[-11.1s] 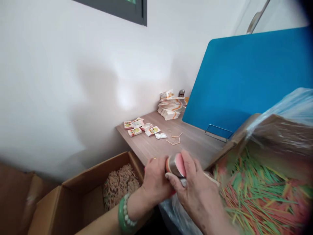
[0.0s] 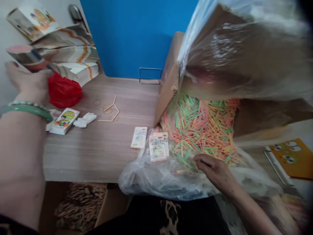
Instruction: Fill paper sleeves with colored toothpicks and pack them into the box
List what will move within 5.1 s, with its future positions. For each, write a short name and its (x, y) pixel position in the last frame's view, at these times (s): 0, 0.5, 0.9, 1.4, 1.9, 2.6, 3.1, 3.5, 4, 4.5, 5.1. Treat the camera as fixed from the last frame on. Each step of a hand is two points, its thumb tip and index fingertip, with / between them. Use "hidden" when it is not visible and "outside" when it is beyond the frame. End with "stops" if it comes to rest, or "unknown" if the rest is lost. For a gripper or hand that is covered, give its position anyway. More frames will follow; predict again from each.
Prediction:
printed paper sleeve: (139, 137) (139, 137) (135, 145) (174, 161) (203, 184) (181, 163) (173, 166) (169, 169) (172, 184) (171, 178) (171, 178)
right hand: (196, 161)/(192, 164) (148, 150)/(144, 150) (130, 140)/(133, 134) (185, 170)/(186, 177) (216, 173)/(213, 178) (199, 142)/(194, 138) (205, 131)/(200, 125) (191, 151)/(185, 149) (184, 165)/(182, 160) (183, 162)/(180, 160) (196, 138)/(193, 137)

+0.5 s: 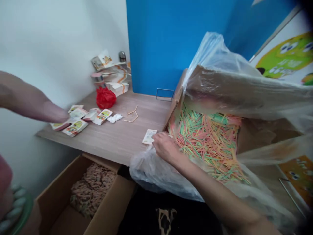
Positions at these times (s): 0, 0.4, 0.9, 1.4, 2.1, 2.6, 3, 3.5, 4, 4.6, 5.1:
printed paper sleeve: (150, 136) (146, 142) (175, 154) (199, 183) (181, 161) (174, 160) (170, 163) (172, 181) (171, 177) (172, 175) (174, 172)
right hand: (156, 143)/(153, 143) (143, 135)/(146, 132) (181, 159)/(182, 164) (210, 173)/(207, 177) (200, 148)/(197, 146) (205, 138)/(201, 134) (191, 153)/(186, 153) (184, 166)/(183, 163) (183, 163)/(182, 162) (196, 142)/(194, 142) unknown

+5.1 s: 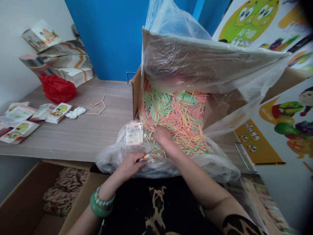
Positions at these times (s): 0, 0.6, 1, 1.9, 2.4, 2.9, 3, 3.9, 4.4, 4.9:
printed paper sleeve: (146, 159) (143, 159) (144, 159) (160, 139) (150, 132) (145, 140) (147, 141) (149, 142) stops
bunch of colored toothpicks: hidden hidden hidden hidden (158, 132) (158, 132) (156, 132) (165, 130) (157, 138) (152, 141)
left hand: (147, 161)/(148, 164) (145, 161)/(145, 164) (145, 161)/(145, 164) (159, 144)/(161, 144) (154, 134)/(153, 133) (149, 139)/(149, 136) (148, 138)/(150, 136) (153, 143)/(145, 149) (157, 145)/(150, 150) (158, 145)/(152, 152)

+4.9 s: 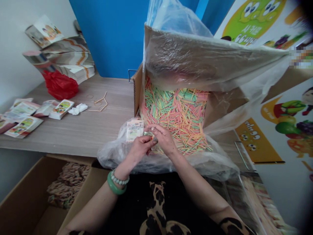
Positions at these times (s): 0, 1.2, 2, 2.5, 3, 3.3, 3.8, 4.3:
printed paper sleeve: (150, 138) (143, 147) (111, 137) (108, 134) stops
printed paper sleeve: (134, 130) (134, 130) (136, 131) (142, 130) (141, 130) (140, 131) (158, 140) (149, 138)
bunch of colored toothpicks: (153, 137) (143, 147) (111, 137) (108, 134) stops
left hand: (158, 141)/(152, 148) (129, 129)/(132, 131) (109, 128)/(111, 130) (141, 131)/(138, 127) (141, 127)/(141, 122) (139, 129)/(140, 123) (157, 143)/(158, 144) (149, 138)/(146, 141)
right hand: (151, 127)/(147, 129) (145, 149)/(141, 144) (139, 132)/(142, 132) (151, 130)/(149, 134) unknown

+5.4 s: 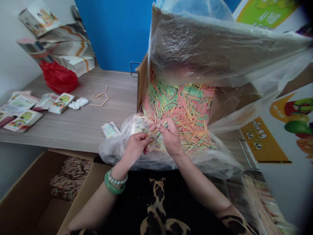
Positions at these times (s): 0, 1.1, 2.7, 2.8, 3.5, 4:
printed paper sleeve: (151, 137) (147, 137) (110, 124) (110, 121) (101, 120) (101, 120)
printed paper sleeve: (139, 127) (139, 127) (139, 127) (139, 128) (146, 129) (144, 127)
bunch of colored toothpicks: (162, 129) (150, 131) hidden hidden (102, 121) (102, 121)
left hand: (155, 138)/(150, 143) (146, 130)/(150, 128) (116, 125)/(102, 117) (115, 125)/(106, 115) (144, 124)/(139, 128) (137, 122)/(134, 125)
right hand: (160, 124)/(161, 126) (152, 132)/(148, 124) (147, 131)/(150, 132) (147, 131)/(151, 132) (170, 114)/(167, 116) (163, 103)/(163, 101)

